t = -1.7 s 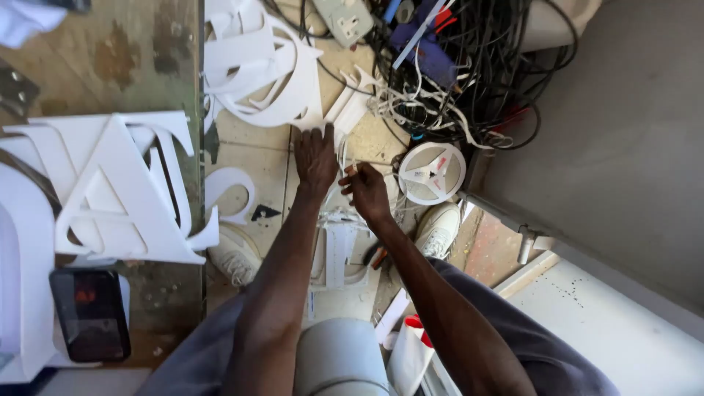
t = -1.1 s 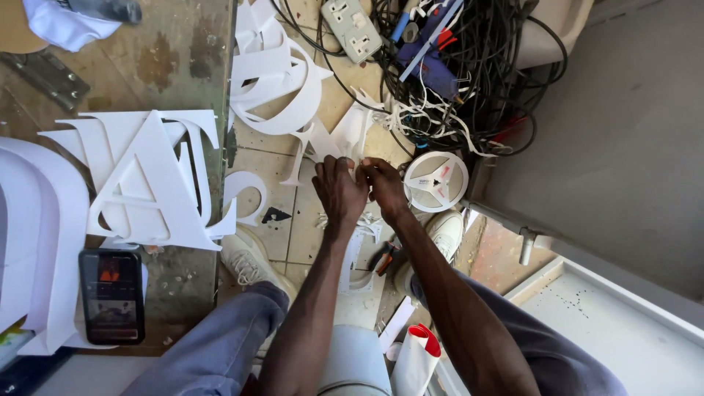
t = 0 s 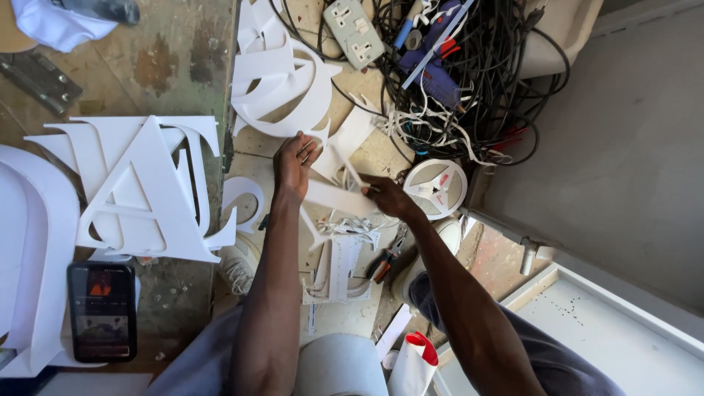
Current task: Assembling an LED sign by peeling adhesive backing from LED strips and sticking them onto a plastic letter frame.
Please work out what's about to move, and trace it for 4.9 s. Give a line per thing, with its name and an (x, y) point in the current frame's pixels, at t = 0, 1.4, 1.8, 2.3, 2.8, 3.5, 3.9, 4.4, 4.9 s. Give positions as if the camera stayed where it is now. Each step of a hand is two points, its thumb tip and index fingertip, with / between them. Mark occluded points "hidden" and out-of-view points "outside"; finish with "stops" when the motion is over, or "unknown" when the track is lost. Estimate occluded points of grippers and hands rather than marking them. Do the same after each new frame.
white plastic letter N: (336, 198) (376, 111) (359, 170) (366, 156) (381, 129) (395, 114) (391, 114) (398, 100) (388, 111)
white LED strip: (352, 173) (445, 184) (470, 170) (474, 184) (494, 161) (497, 154) (492, 152) (501, 148) (495, 146)
left hand: (301, 135)/(303, 132) (322, 96)/(326, 74) (292, 158)/(305, 134) (305, 130)/(323, 132) (330, 139)/(330, 107) (323, 138)/(345, 99) (322, 136)/(344, 96) (326, 131)/(349, 94) (310, 115)/(313, 72)
right hand: (353, 190)/(349, 178) (441, 203)/(438, 209) (461, 180)/(442, 198) (441, 190)/(432, 168) (469, 166)/(455, 145) (472, 159)/(453, 136) (469, 159)/(450, 138) (475, 149)/(458, 130) (464, 152)/(449, 144)

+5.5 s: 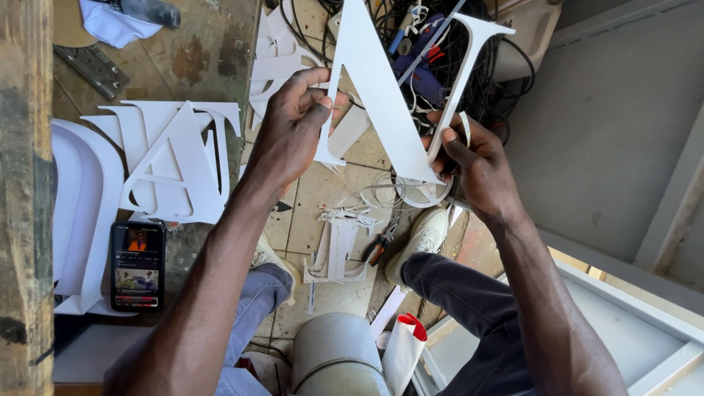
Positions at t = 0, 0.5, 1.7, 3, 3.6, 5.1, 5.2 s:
white plastic letter N: (383, 97) (377, 101) (377, 64) (373, 102) (425, 77) (482, 95) (485, 96)
white LED strip: (465, 128) (459, 131) (466, 127) (455, 129) (490, 119) (392, 138) (391, 138)
left hand: (326, 102)/(332, 73) (336, 102)/(318, 65) (349, 108)/(354, 74) (318, 105)/(334, 79) (311, 89)/(319, 91) (383, 139)/(391, 133) (386, 139)/(397, 132)
right hand: (445, 129)/(427, 120) (436, 137)/(428, 136) (456, 126)/(449, 106) (439, 132)/(435, 101) (469, 119)/(462, 101) (405, 153)/(396, 152) (405, 152)/(397, 154)

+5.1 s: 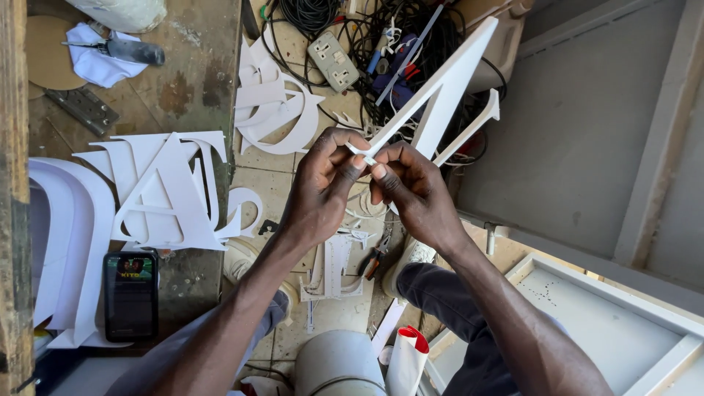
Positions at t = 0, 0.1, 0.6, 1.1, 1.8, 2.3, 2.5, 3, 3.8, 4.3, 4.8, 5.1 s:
white plastic letter N: (442, 110) (445, 111) (446, 111) (443, 118) (435, 118) (444, 134) (442, 143) (432, 152) (431, 138) (436, 136) (424, 165) (421, 174)
left hand: (354, 156)/(362, 150) (357, 156)/(366, 149) (358, 158)/(368, 151) (372, 165)/(379, 156) (340, 147)/(349, 131) (344, 148)/(353, 113) (347, 149)/(360, 110) (350, 151)/(364, 102) (339, 140)/(353, 99) (353, 151)/(363, 100) (364, 168)/(373, 111) (357, 168)/(371, 108)
right hand: (377, 168)/(370, 168) (377, 167)/(370, 169) (376, 166)/(373, 172) (371, 164)/(372, 174) (363, 168)/(361, 157) (368, 165)/(361, 159) (369, 165)/(362, 158) (364, 172)/(365, 164) (368, 167)/(360, 157) (373, 162)/(374, 154) (374, 165)/(375, 162) (374, 165)/(374, 152)

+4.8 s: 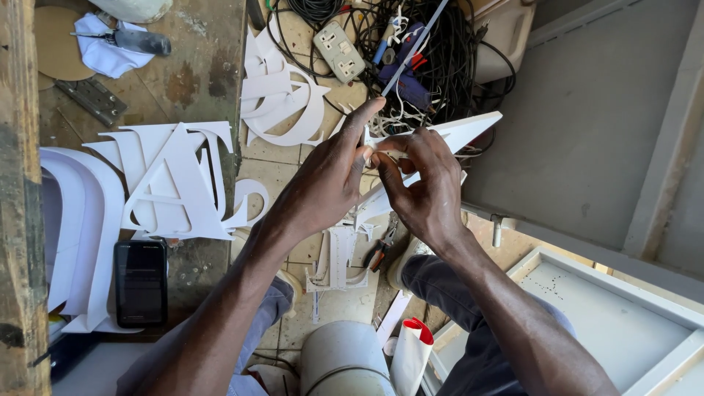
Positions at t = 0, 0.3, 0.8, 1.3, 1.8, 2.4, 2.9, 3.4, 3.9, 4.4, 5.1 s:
white plastic letter N: (429, 154) (426, 163) (425, 172) (424, 183) (420, 181) (421, 179) (421, 179) (418, 179) (410, 176) stops
left hand: (369, 156)/(379, 98) (362, 157)/(376, 96) (361, 157)/(376, 93) (365, 170)/(389, 108) (361, 171)/(384, 113) (359, 174)/(396, 118) (360, 170)/(394, 121) (359, 171)/(396, 120) (349, 156)/(383, 124) (359, 157)/(382, 142) (351, 152)/(368, 146)
right hand: (379, 154)/(380, 151) (379, 154)/(379, 141) (379, 154)/(379, 140) (384, 160)/(381, 150) (381, 157)/(381, 150) (380, 158)/(384, 149) (378, 159)/(381, 151) (381, 158)/(379, 150) (384, 151)/(380, 142) (384, 149)/(377, 152) (375, 157)/(368, 158)

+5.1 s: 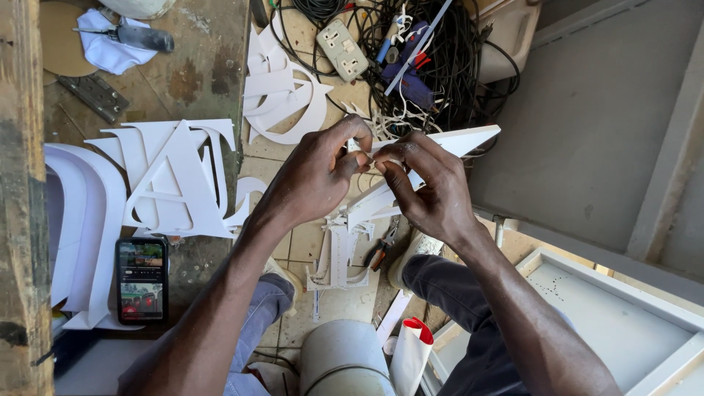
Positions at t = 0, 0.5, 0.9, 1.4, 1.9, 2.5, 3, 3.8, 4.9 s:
white plastic letter N: (416, 176) (416, 178) (420, 174) (421, 177) (416, 179) (405, 191) (401, 188) (402, 193) (375, 150)
white LED strip: (371, 157) (369, 156) (372, 149) (381, 149) (382, 154) (377, 159) (373, 157) (375, 161) (380, 129)
left hand: (354, 153)/(371, 147) (353, 152)/(369, 149) (363, 156)/(380, 141) (370, 157)/(383, 158) (365, 162)/(380, 165) (360, 164)/(370, 163) (357, 161)/(371, 150) (363, 160)/(370, 159) (342, 136)/(346, 131)
right hand: (379, 159)/(371, 160) (383, 160)/(372, 157) (394, 150)/(379, 152) (397, 151)/(382, 148) (390, 155)/(388, 154) (386, 161)/(378, 153) (385, 162)/(377, 152) (384, 163)/(377, 158) (382, 158)/(379, 133)

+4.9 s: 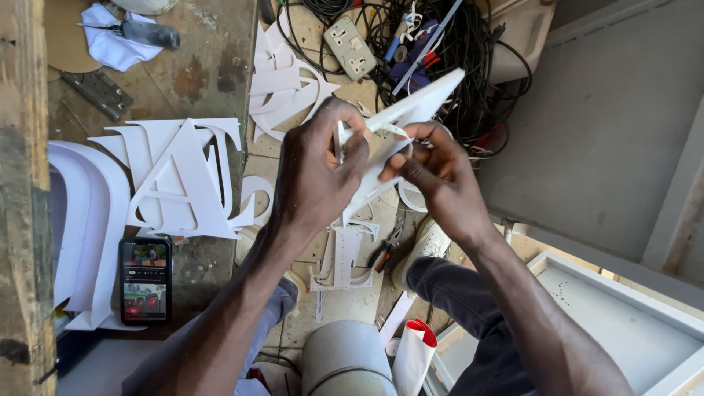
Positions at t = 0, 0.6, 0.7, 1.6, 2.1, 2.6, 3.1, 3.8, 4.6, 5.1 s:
white plastic letter N: (389, 152) (382, 134) (392, 146) (402, 167) (406, 165) (413, 190) (407, 194) (407, 208) (394, 215) (395, 217)
white LED strip: (394, 130) (398, 124) (406, 126) (411, 121) (412, 122) (407, 156) (412, 150) (409, 154) (378, 151) (379, 153)
left hand: (355, 138)/(359, 133) (339, 126)/(339, 105) (348, 132)/(351, 104) (349, 129)/(344, 101) (347, 130)/(347, 105) (364, 195)/(361, 173) (370, 172)/(391, 159) (396, 174)/(395, 188) (369, 168)/(378, 178) (371, 167)/(380, 176)
right hand: (395, 160)/(392, 134) (421, 129)/(422, 132) (431, 124)/(434, 124) (463, 116)/(475, 117) (464, 116)/(478, 117) (444, 135)/(455, 137) (434, 146)/(439, 141) (410, 159)/(408, 147) (399, 170)/(384, 150) (391, 175)/(385, 160)

